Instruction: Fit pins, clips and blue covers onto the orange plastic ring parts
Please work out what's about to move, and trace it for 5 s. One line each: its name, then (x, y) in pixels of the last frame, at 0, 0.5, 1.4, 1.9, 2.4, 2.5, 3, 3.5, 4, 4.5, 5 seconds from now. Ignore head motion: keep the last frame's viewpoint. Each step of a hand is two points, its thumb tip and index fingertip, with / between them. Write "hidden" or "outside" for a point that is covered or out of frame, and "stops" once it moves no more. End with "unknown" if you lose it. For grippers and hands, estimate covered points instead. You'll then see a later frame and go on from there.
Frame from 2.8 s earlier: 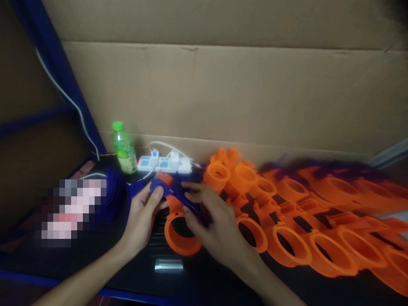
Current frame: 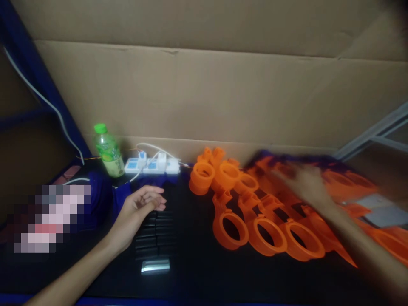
orange plastic ring part: (246, 182) (234, 181) (201, 180) (135, 206) (128, 215) (129, 217) (130, 219) (139, 236) (138, 248) (142, 250) (147, 255)
silver metal blade clip: hidden hidden hidden hidden hidden hidden (165, 264) (183, 196) (182, 195) (168, 191) (160, 191)
left hand: (161, 197)/(164, 189) (160, 195)/(163, 189) (164, 204)/(169, 181) (126, 174)/(139, 172) (123, 175)/(139, 177) (125, 175)/(142, 174) (129, 176)/(150, 179) (152, 192)/(161, 195) (158, 200)/(167, 201) (161, 201)/(170, 201) (164, 203)/(175, 204)

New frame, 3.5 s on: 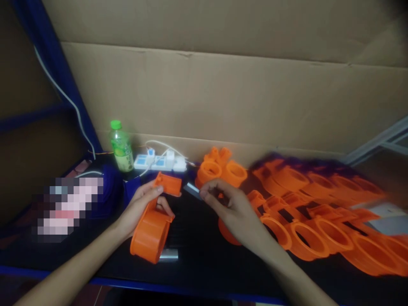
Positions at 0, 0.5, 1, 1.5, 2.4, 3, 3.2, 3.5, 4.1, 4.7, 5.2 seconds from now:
orange plastic ring part: (154, 224) (153, 233) (157, 236) (161, 241) (131, 204) (148, 210) (158, 223) (158, 226) (147, 217) stops
silver metal blade clip: (193, 190) (192, 189) (178, 185) (171, 185) (140, 158) (155, 166) (167, 176) (164, 178) (153, 173) stops
black pin: hidden hidden hidden hidden (161, 210) (182, 180) (170, 182) (165, 184) (155, 177) stops
left hand: (164, 185)/(172, 189) (170, 193)/(177, 196) (172, 194)/(179, 195) (175, 196)/(184, 199) (135, 163)/(144, 161) (155, 173)/(161, 177) (168, 186)/(171, 183) (169, 185)/(168, 186) (151, 170)/(153, 176) (153, 171)/(154, 177) (155, 172)/(157, 176)
right hand: (203, 191)/(202, 195) (202, 188)/(201, 192) (186, 184)/(189, 188) (177, 183)/(183, 189) (163, 211)/(160, 207) (188, 182)/(186, 176) (180, 185)/(177, 181) (175, 186)/(172, 183) (186, 188)/(182, 174) (189, 190)/(186, 175) (187, 187)/(185, 182)

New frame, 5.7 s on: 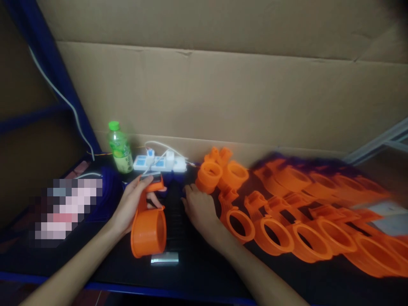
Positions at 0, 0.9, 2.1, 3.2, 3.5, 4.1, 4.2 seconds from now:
orange plastic ring part: (148, 224) (153, 230) (162, 228) (152, 239) (152, 242) stops
silver metal blade clip: (155, 177) (161, 181) (160, 180) (161, 185) stops
small blue clip: (186, 192) (174, 188) (174, 180) (171, 189) (174, 191) stops
left hand: (154, 176)/(157, 180) (160, 181)/(162, 183) (165, 184)/(164, 183) (166, 186)/(164, 187) (165, 185)/(165, 189) stops
right hand: (187, 197)/(186, 194) (177, 193)/(172, 186) (174, 192)/(176, 169) (177, 200)/(169, 179) (178, 199)/(171, 181) (176, 203)/(172, 183) (176, 204)/(173, 183)

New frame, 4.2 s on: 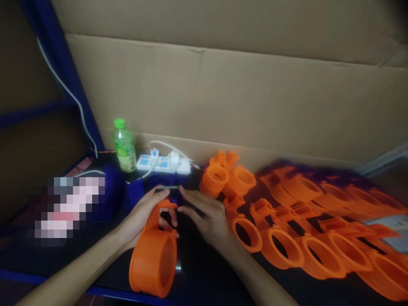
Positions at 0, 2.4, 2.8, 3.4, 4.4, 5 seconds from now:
orange plastic ring part: (154, 252) (152, 244) (157, 237) (175, 224) (176, 215) (175, 215)
blue plastic cover: hidden hidden (151, 195) (171, 191) (185, 209) (184, 212)
left hand: (170, 190)/(168, 194) (142, 172)/(167, 175) (138, 170)/(166, 174) (156, 182)/(160, 175) (172, 215)/(169, 180) (173, 222)/(170, 182)

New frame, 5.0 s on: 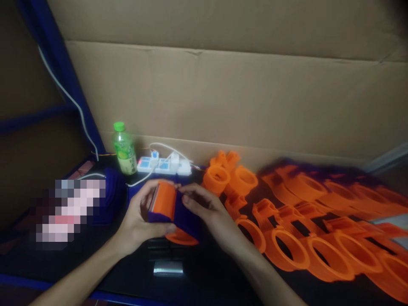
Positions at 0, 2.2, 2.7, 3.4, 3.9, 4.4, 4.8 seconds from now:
orange plastic ring part: (175, 217) hidden (269, 192) stops
orange plastic ring part: (242, 178) (253, 164) (143, 206) (148, 215) (150, 218) (155, 233) (157, 236)
blue plastic cover: (184, 214) hidden (254, 173) stops
silver metal blade clip: hidden hidden hidden (170, 266) (169, 266) (198, 196) (196, 196)
left hand: (174, 224)/(171, 184) (167, 189)/(173, 185) (136, 168)/(146, 167) (149, 173)/(159, 176) (154, 177)/(160, 176) (168, 192)/(173, 185) (170, 195)/(173, 185)
right hand: (184, 195)/(179, 191) (248, 178)/(254, 156) (187, 258)/(176, 236) (193, 277)/(180, 275) (188, 273)/(179, 277) (207, 197)/(204, 200) (204, 197)/(203, 200)

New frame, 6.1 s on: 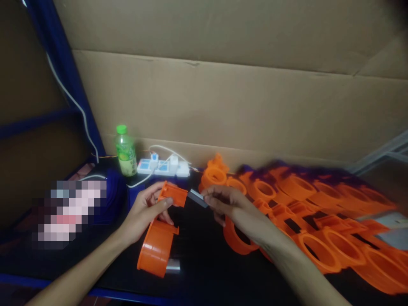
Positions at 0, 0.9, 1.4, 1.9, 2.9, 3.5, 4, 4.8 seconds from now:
orange plastic ring part: (158, 237) (162, 243) (140, 212) (144, 212) (162, 229) (154, 226) (151, 227) (168, 236)
silver metal blade clip: (197, 198) (186, 194) (151, 165) (152, 165) (171, 181) (161, 179) (159, 179) (169, 184)
black pin: hidden hidden hidden (168, 202) (173, 187) (162, 183) (161, 184) (169, 189)
left hand: (172, 198)/(175, 188) (179, 205)/(181, 192) (146, 170)/(150, 175) (148, 172)/(151, 173) (171, 189)/(169, 186) (159, 179)/(158, 183) (157, 179)/(162, 185) (167, 186)/(170, 194)
right hand: (202, 195)/(203, 199) (196, 194)/(194, 198) (172, 183)/(169, 185) (171, 204)/(168, 203) (185, 188)/(182, 181) (189, 187)/(182, 176) (183, 191)/(182, 185) (181, 199)/(178, 185)

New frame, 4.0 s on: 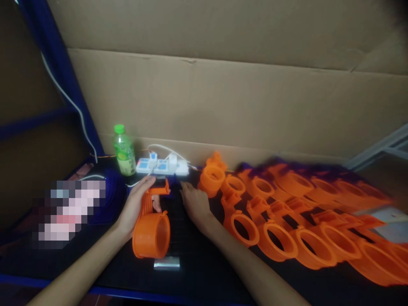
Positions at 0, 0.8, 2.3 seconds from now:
orange plastic ring part: (151, 226) (168, 235) (174, 225)
silver metal blade clip: (159, 178) (168, 183) hidden
black pin: (160, 184) (169, 188) hidden
small blue clip: (180, 184) (176, 188) (171, 181)
left hand: (156, 178)/(161, 184) (166, 185)/(170, 193) (165, 183)/(171, 186)
right hand: (183, 190)/(182, 184) (181, 198)/(178, 183) (184, 194)/(173, 182)

